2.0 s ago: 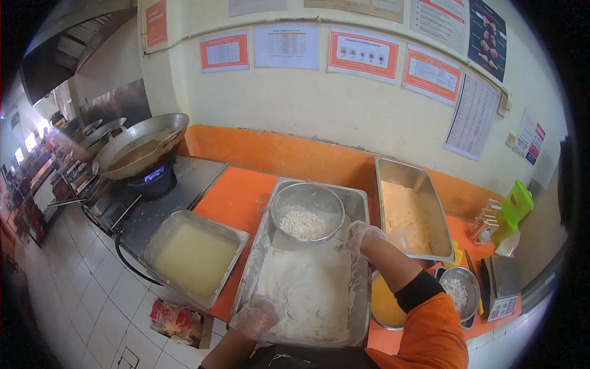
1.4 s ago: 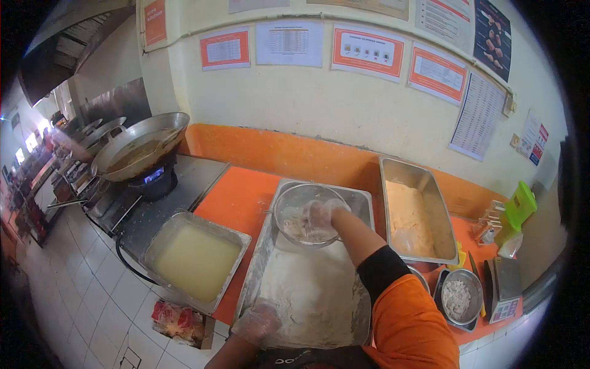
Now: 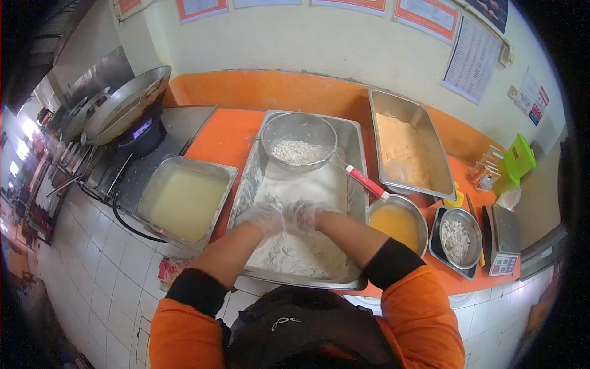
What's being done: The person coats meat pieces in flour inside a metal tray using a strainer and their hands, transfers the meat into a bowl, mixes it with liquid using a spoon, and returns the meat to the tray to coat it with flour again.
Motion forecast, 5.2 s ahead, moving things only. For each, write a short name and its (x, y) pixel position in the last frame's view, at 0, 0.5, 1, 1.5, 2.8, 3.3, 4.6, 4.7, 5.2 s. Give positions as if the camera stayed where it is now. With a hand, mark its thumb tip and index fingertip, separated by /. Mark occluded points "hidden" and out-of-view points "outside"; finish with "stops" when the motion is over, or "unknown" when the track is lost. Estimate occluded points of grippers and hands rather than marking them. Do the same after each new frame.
left hand: (276, 221)/(275, 218) (271, 273)/(267, 268) (284, 232)/(283, 227) (282, 156)/(282, 156) (282, 266)/(282, 265) (303, 132)/(302, 132) (290, 209)/(288, 210) (290, 214)/(287, 214) (278, 247)/(271, 247)
right hand: (300, 225)/(296, 220) (301, 266)/(300, 265) (295, 230)/(289, 229) (309, 162)/(307, 157) (286, 269)/(285, 269) (313, 141)/(310, 136) (298, 251)/(292, 248) (302, 251)/(295, 247) (310, 247)/(308, 246)

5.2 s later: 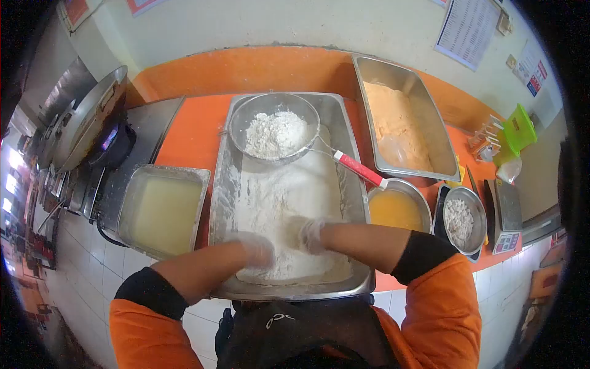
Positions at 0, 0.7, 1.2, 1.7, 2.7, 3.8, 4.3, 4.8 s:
metal mesh strainer with red handle: (275, 127) (275, 127) (275, 127) (275, 127) (287, 152) (292, 171) (279, 179) (273, 179)
heap of flour-coated meat bits: (276, 135) (276, 135) (276, 135) (279, 140) (284, 150) (285, 174) (275, 186) (275, 182)
left hand: (266, 259)/(260, 258) (278, 284)/(277, 283) (286, 237)/(288, 235) (269, 133)/(271, 124) (254, 272)/(254, 264) unknown
right hand: (303, 248)/(301, 246) (287, 281)/(285, 276) (278, 227)/(279, 223) (289, 119)/(287, 112) (272, 215)/(263, 213) (257, 270)/(249, 264) (246, 254)/(241, 258) (236, 249)/(231, 250)

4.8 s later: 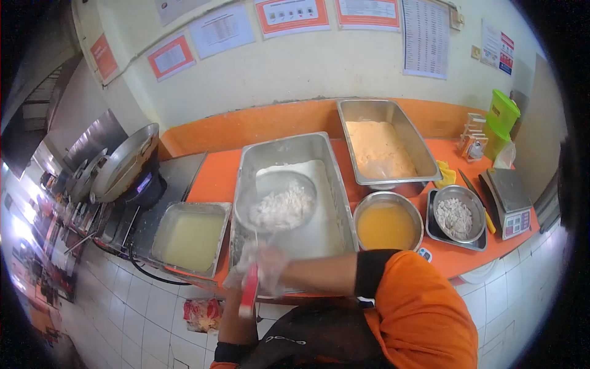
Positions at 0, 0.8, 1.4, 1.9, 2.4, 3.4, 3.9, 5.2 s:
metal mesh strainer with red handle: (277, 201) (283, 183) (284, 195) (285, 183) (279, 181) (278, 168) stops
heap of flour-coated meat bits: (281, 208) (283, 196) (284, 195) (285, 188) (278, 189) (279, 174) stops
right hand: (249, 251)/(246, 253) (247, 252)/(248, 255) (253, 255)/(251, 252) (251, 246)/(251, 246) (252, 243)/(248, 241) (293, 158)/(296, 151) (284, 166)/(285, 163) (259, 159)/(261, 156)

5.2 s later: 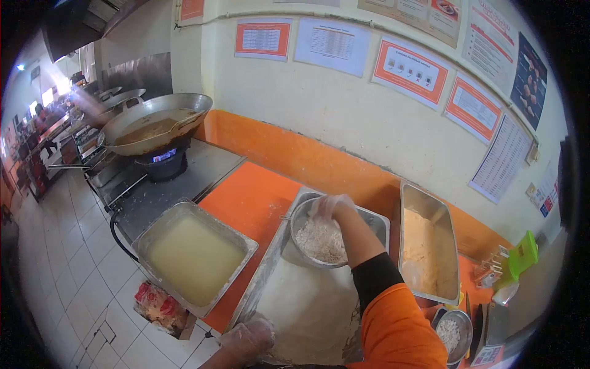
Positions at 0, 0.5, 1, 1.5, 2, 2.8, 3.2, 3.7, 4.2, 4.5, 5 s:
right hand: (318, 217)/(318, 212) (336, 207)/(335, 203) (468, 300)/(469, 296) (466, 292)/(465, 290) (329, 251)/(329, 241) (330, 215)/(331, 213) (346, 234)/(347, 231) (449, 275)/(449, 274) (469, 309)/(471, 302) (362, 249)/(360, 244) (338, 222)/(340, 214)

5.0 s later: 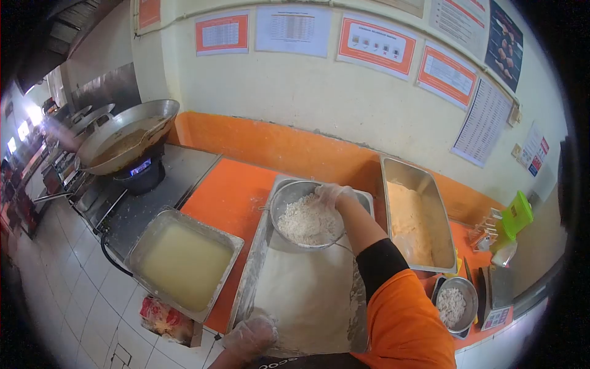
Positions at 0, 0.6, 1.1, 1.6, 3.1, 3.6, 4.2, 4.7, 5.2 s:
right hand: (320, 206)/(321, 198) (314, 210)/(310, 202) (325, 227)/(326, 223) (301, 212)/(301, 207) (468, 249)/(466, 246) (308, 223)/(303, 217) (304, 222)/(296, 217) (336, 209)/(336, 207) (330, 208)/(332, 210)

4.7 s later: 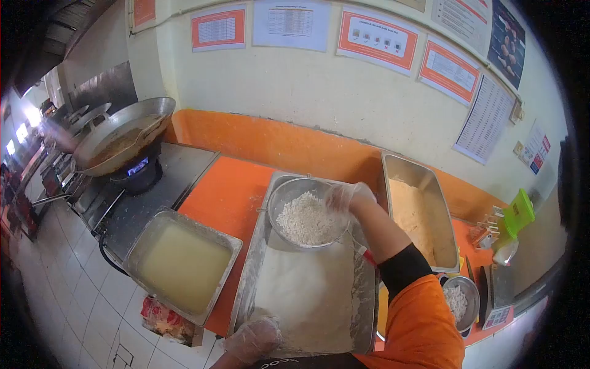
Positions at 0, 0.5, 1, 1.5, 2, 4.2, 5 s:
metal mesh strainer with red handle: (308, 213) (308, 213) (308, 213) (308, 213) (309, 212) (148, 318) (119, 326)
left hand: (270, 338)/(270, 337) (272, 339)/(271, 338) (272, 338)/(271, 337) (275, 335)/(278, 332) (271, 330)/(264, 315) outside outside
right hand: (337, 209)/(337, 206) (330, 208)/(333, 209) (349, 205)/(347, 204) (477, 285)/(477, 285) (364, 265)/(362, 259) (161, 329)/(165, 328) (139, 356)/(134, 353)

